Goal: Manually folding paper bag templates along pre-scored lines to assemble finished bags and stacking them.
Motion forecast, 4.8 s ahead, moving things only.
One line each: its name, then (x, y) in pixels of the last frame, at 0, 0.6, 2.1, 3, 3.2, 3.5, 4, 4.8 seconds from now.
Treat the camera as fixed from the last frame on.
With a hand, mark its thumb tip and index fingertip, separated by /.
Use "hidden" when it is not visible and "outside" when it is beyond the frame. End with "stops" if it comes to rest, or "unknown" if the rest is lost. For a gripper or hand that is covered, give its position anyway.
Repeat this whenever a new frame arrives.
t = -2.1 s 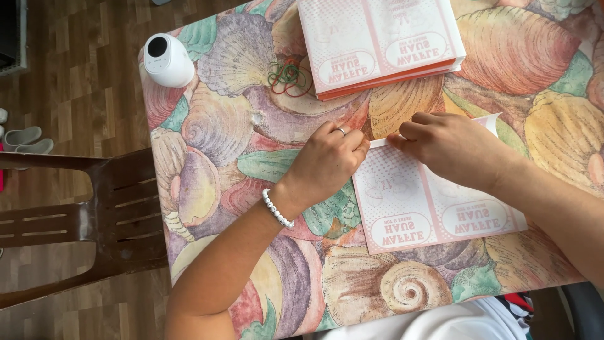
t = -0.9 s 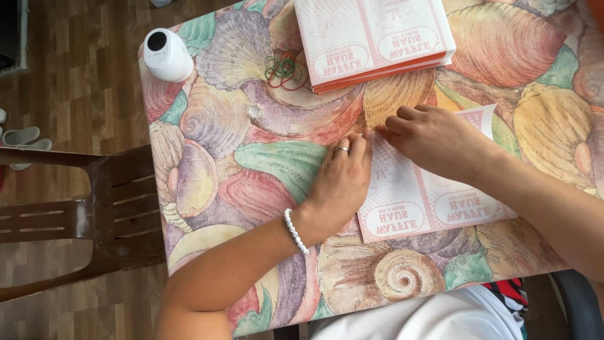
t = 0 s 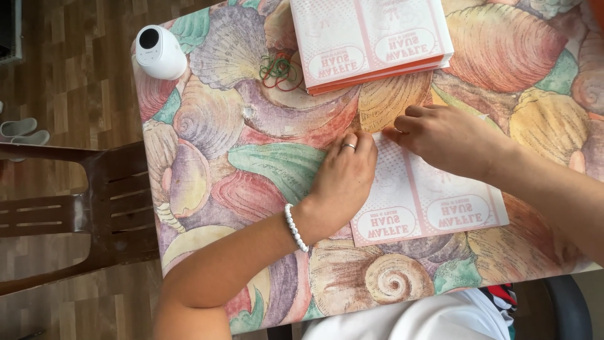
printed paper bag template: (418, 181) (415, 183) (416, 182) (417, 183) (420, 181) (475, 169) (430, 146) (445, 181)
left hand: (364, 160)/(366, 143) (369, 159)/(385, 132) (375, 158)/(391, 134) (426, 155)/(410, 119) (429, 158)/(417, 130) (457, 147)/(436, 135) (392, 144)/(384, 151) (399, 188)/(386, 186)
right hand: (411, 139)/(386, 133) (436, 136)/(406, 129) (438, 145)/(418, 130) (482, 136)/(461, 124) (510, 120)/(488, 110) outside/(552, 74) (565, 187)/outside (387, 89)/(387, 96)

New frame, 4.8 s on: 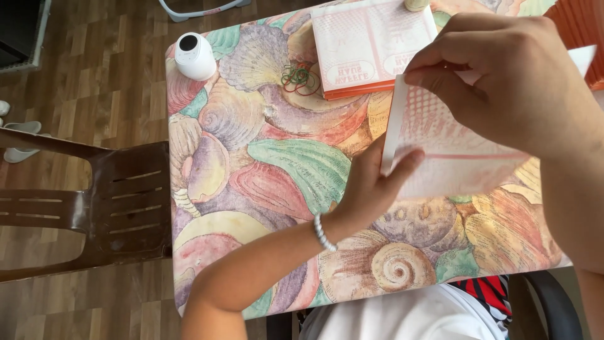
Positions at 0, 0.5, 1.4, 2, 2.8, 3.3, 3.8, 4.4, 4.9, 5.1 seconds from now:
printed paper bag template: (458, 146) (415, 185) (417, 184) (416, 184) (417, 187) stops
left hand: (418, 155)/(403, 161) (365, 166)/(358, 140) (369, 162)/(357, 134) (368, 162)/(355, 135) (368, 163)/(375, 132) (372, 168)/(374, 132) (374, 165)/(384, 130) (374, 166)/(388, 133) (369, 161)/(383, 135) (368, 157)/(375, 139)
right hand: (414, 68)/(413, 75) (363, 131)/(359, 126) (373, 141)/(376, 141) (383, 139)/(387, 145) (422, 138)/(396, 136) (450, 137)/(430, 134) (446, 141)/(410, 132) (446, 140)/(411, 129) (440, 132)/(420, 123) (419, 136)/(403, 140)

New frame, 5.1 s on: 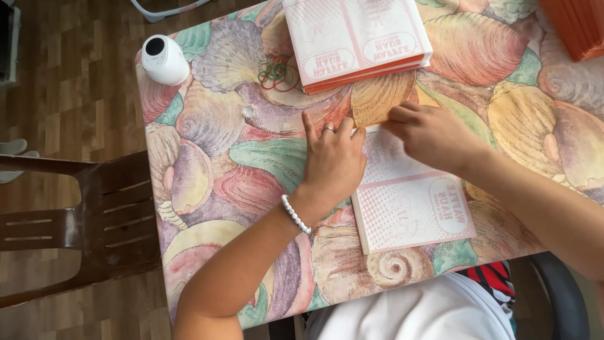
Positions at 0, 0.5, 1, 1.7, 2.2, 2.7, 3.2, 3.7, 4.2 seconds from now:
printed paper bag template: (411, 182) (407, 181) (410, 179) (428, 115) (430, 147) (407, 143) (421, 102) (451, 121) (454, 120)
left hand: (356, 153)/(362, 132) (351, 132)/(349, 125) (351, 133)/(345, 132) (368, 132)/(374, 124) (354, 123)/(360, 115) (352, 115)/(347, 103) (442, 98)/(433, 55) (417, 104)/(421, 85) (420, 107)/(420, 92)
right hand: (407, 126)/(391, 130) (442, 124)/(422, 121) (433, 122)/(427, 103) (450, 111)/(451, 95) (465, 114)/(452, 115) (471, 130)/(453, 102) (407, 112)/(424, 35) (446, 112)/(460, 45) (448, 103)/(467, 85)

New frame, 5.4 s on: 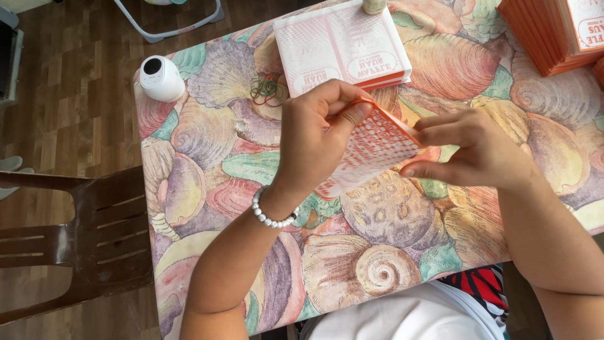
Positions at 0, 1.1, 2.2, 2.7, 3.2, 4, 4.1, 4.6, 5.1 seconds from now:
printed paper bag template: (368, 149) (386, 123) (362, 141) (387, 124) (391, 133) (405, 148) (407, 155) (391, 136) (401, 142)
left hand: (371, 105)/(371, 104) (365, 99)/(363, 86) (355, 88)/(354, 81) (367, 99)/(366, 91) (370, 101)/(369, 98) (376, 112)/(372, 105) (378, 114)/(373, 106) (358, 109)/(355, 103) (357, 154)/(356, 148)
right hand: (408, 174)/(411, 155) (435, 110)/(443, 102) (414, 137)/(415, 120) (436, 102)/(443, 92) (446, 105)/(455, 99) (462, 109)/(470, 97) (461, 104)/(466, 94) (365, 133)/(378, 108) (375, 174)/(378, 174)

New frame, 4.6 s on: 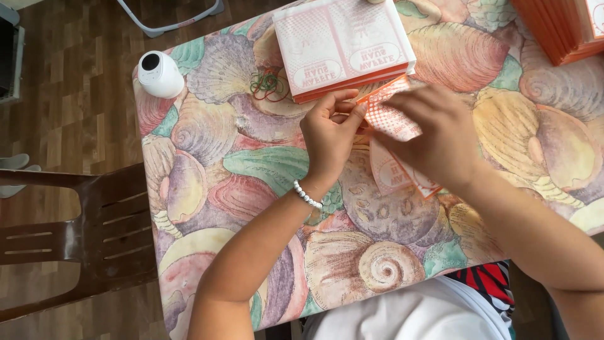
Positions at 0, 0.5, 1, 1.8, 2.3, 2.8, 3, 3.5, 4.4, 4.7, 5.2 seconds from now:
printed paper bag template: (396, 132) (405, 139) (398, 142) (403, 138) (397, 138) (392, 139) (395, 141) (393, 141) (478, 114) (560, 103) outside
left hand: (362, 105)/(359, 98) (362, 150)/(360, 144) (369, 169)/(373, 144) (370, 176)/(374, 138) (369, 176)/(370, 142) (369, 178)/(372, 139) (371, 177)/(371, 137) (366, 179)/(370, 141) (363, 165)/(368, 130) (328, 96)/(322, 63) (319, 81)/(319, 77)
right hand: (369, 129)/(383, 103) (380, 171)/(383, 171) (408, 179)/(396, 174) (436, 174)/(422, 164) (379, 138)/(371, 127) (437, 152)/(422, 138) (429, 180)/(418, 170) (396, 140)/(373, 126) (517, 99)/(493, 81) unknown

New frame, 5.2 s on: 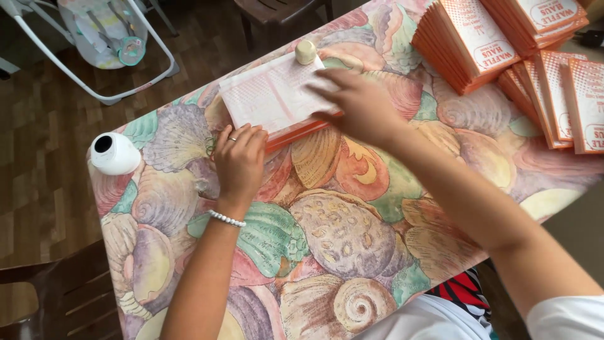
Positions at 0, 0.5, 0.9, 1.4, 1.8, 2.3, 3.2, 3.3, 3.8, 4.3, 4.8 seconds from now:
bunch of printed paper sheets: (281, 94) (285, 96) (282, 95) (284, 96) (284, 96) (283, 95) (280, 121) (287, 121) (276, 123) (304, 122) (302, 123)
small cream-colored jar: (305, 52) (305, 52) (305, 52) (305, 52) (305, 52) (305, 52) (296, 83) (300, 77) (297, 49) (297, 58) (297, 58)
left hand: (266, 139)/(266, 135) (262, 148)/(255, 132) (258, 138)/(259, 135) (257, 136)/(224, 122) (257, 133)/(256, 132) (254, 134)/(256, 130) (237, 129)/(232, 121) (194, 121)/(219, 116) (223, 129)/(224, 124) (240, 144)/(234, 128) (243, 154)/(244, 147)
right hand: (313, 114)/(309, 90) (287, 88)/(293, 87) (275, 135)/(269, 124) (277, 122)/(277, 117) (273, 121)/(279, 121) (276, 128)/(274, 125) (267, 171)/(260, 138) (277, 115)/(277, 94) (297, 49)/(298, 21) (331, 126)/(334, 80) (331, 129)/(336, 110)

